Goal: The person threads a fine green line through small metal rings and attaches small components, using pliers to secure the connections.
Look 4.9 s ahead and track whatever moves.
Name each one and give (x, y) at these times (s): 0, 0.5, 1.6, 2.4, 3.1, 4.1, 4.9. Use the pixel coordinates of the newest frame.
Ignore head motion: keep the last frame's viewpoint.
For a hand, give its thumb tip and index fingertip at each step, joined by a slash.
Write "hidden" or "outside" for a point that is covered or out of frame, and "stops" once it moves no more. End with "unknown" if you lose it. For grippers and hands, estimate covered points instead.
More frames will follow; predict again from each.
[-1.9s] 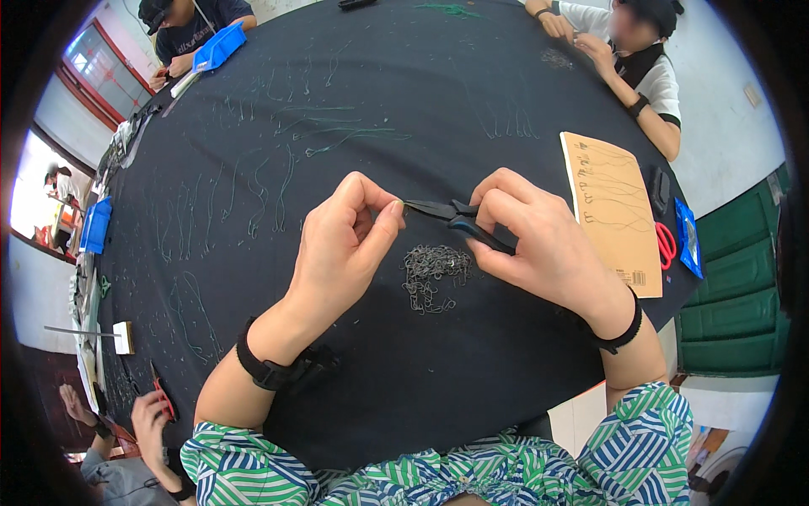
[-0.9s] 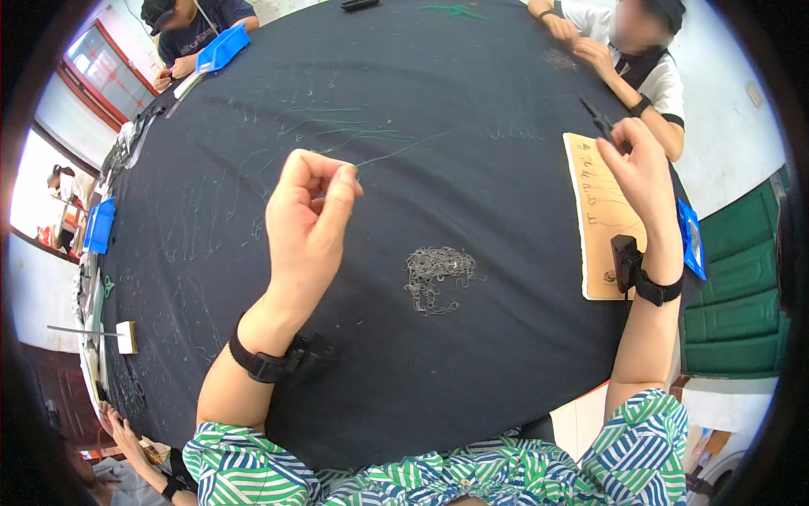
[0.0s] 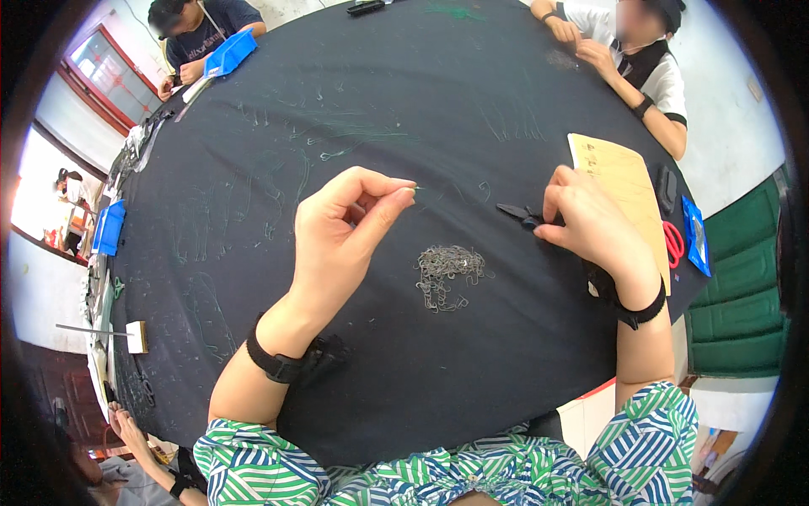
fine green line with metal fittings: (436, 190) (407, 195) (404, 195) (402, 194) (415, 184) (531, 121) (532, 133)
left hand: (403, 195)/(407, 191) (395, 201)/(386, 201) (390, 201)/(384, 198) (392, 201)/(383, 199) (388, 199)/(380, 201) (477, 173)/(479, 175) (487, 198)/(480, 204)
right hand: (549, 236)/(555, 215) (414, 204)/(403, 187) (417, 194)/(426, 198) (419, 193)/(425, 192) (449, 183)/(461, 179) (612, 21)/(578, 60) (586, 37)/(569, 80)

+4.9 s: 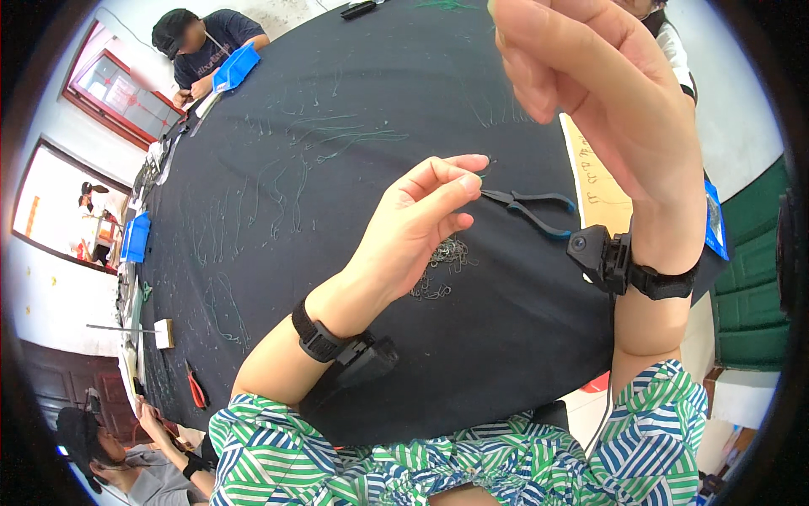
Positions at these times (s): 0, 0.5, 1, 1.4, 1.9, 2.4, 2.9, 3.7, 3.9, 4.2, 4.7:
fine green line with metal fittings: (490, 108) (485, 123) (382, 157) (381, 164) (379, 167) (379, 164) (374, 166) (389, 152) (397, 147) (410, 105) (401, 92)
left hand: (470, 180)/(463, 187) (447, 183)/(444, 186) (365, 165)/(359, 166) (364, 174)/(363, 170) (367, 176)/(362, 169) (371, 171)/(371, 169) (351, 171)/(346, 171) (388, 169)/(386, 166) (402, 184)/(405, 183) (365, 165)/(369, 163) (333, 147)/(336, 144)
right hand: outside/(499, 44) outside/(534, 24) (440, 112)/(439, 92) (410, 169)/(407, 153) (407, 170)/(410, 160) (406, 164)/(405, 151) (447, 137)/(446, 116) (402, 158)/(409, 156) (406, 116)/(405, 125) (464, 49)/(449, 57) (483, 50)/(473, 56)

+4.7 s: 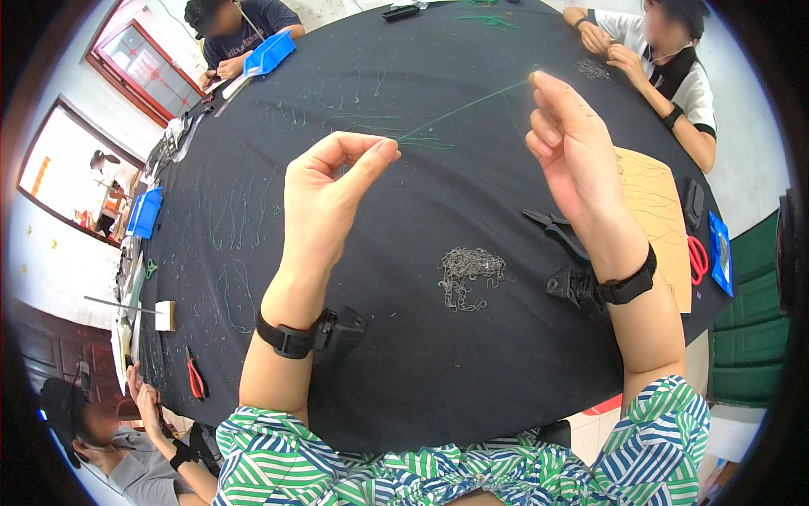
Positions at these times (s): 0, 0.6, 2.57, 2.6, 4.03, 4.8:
fine green line with metal fittings: (464, 108) (443, 98) (213, 186) (222, 186) hidden hidden
left hand: (390, 150)/(391, 147) (383, 80)/(374, 84) (214, 154)/(210, 159) (219, 162)/(215, 167) (497, 309)/(481, 307) (483, 266)/(469, 271)
right hand: (543, 82)/(532, 85) (498, 113)/(492, 120) (525, 222)/(520, 196) (521, 223)/(516, 197) (529, 194)/(527, 188) (534, 191)/(534, 188)

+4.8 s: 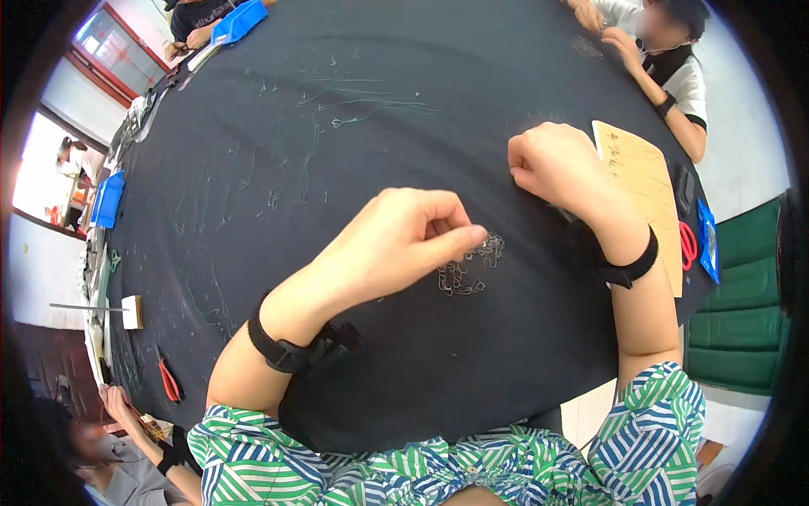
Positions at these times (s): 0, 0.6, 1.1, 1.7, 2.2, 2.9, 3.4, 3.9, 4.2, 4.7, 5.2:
fine green line: (511, 145) (470, 170) (460, 163) (431, 152) (458, 157) (455, 157) (453, 165) (453, 162) (462, 166) stops
left hand: (479, 246)/(460, 251) (442, 156)/(469, 174) (444, 159)/(448, 174) (377, 160)/(351, 174) (384, 143)/(402, 138) (419, 139)/(452, 146) (440, 165)/(442, 163) (442, 163)/(446, 168) (452, 165)/(455, 172) stops
right hand: (527, 164)/(527, 161) (483, 163)/(483, 172) (477, 148)/(469, 153) (495, 154)/(501, 145) (488, 154)/(497, 151) (485, 159)/(490, 153) (481, 168)/(484, 159) (535, 231)/(535, 226) (519, 251)/(520, 246) (502, 255)/(505, 250) (504, 265)/(510, 259)

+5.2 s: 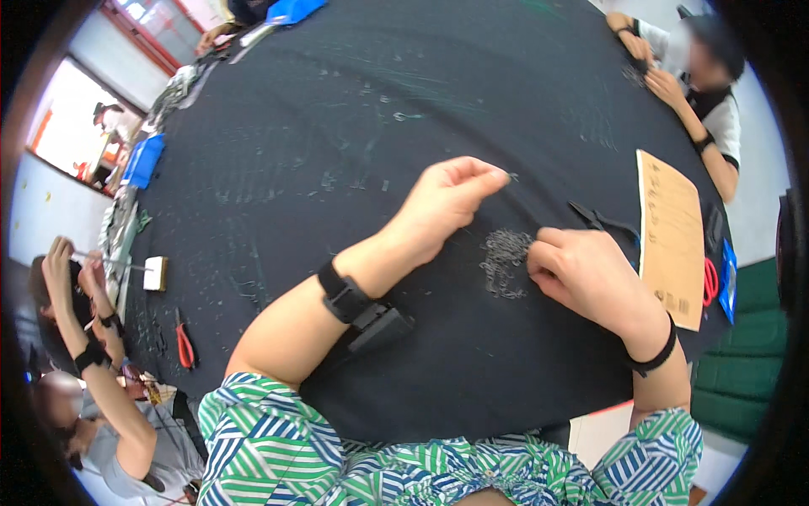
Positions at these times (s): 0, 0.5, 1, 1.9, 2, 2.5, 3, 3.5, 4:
fine green line: (513, 177) (514, 175) (505, 172) (506, 172) (506, 171) (506, 171) (507, 169) (521, 203) (536, 215)
right hand: (540, 275)/(546, 269) (546, 275)/(552, 269) (557, 255)/(559, 250) (549, 261)/(554, 254) (550, 261)/(555, 253) (526, 289)/(527, 280) (513, 302)/(513, 292) (548, 209)/(547, 215) (546, 192)/(540, 205)

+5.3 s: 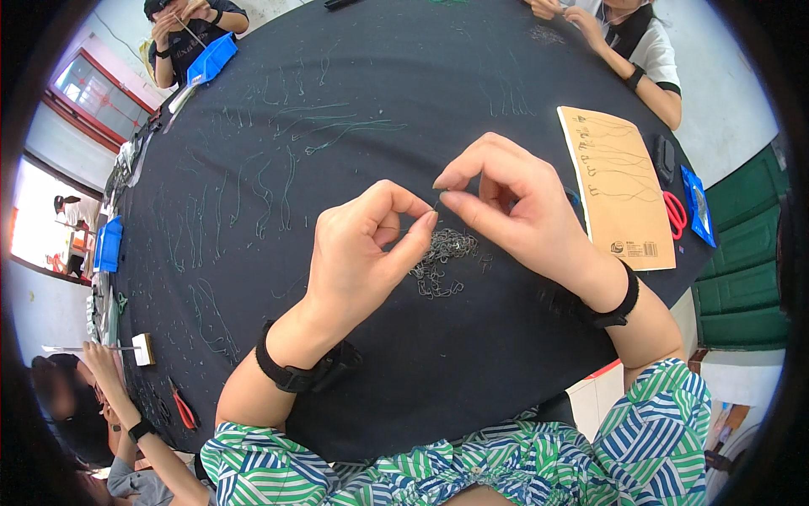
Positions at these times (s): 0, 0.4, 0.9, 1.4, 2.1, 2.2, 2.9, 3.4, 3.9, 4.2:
small metal snap clip: (440, 197) (445, 213) stops
left hand: (425, 218)/(416, 216) (429, 219)/(419, 220) (427, 211)/(429, 211) (425, 213)/(431, 219) (432, 223)/(438, 233) (434, 223)/(437, 233) (429, 217)/(429, 229) stops
right hand: (456, 202)/(457, 193) (465, 210)/(467, 202) (447, 226)/(450, 227) (455, 226)/(458, 225) (454, 225)/(457, 222) (455, 224)/(457, 222) (452, 225)/(459, 218) (460, 222)/(466, 214) stops

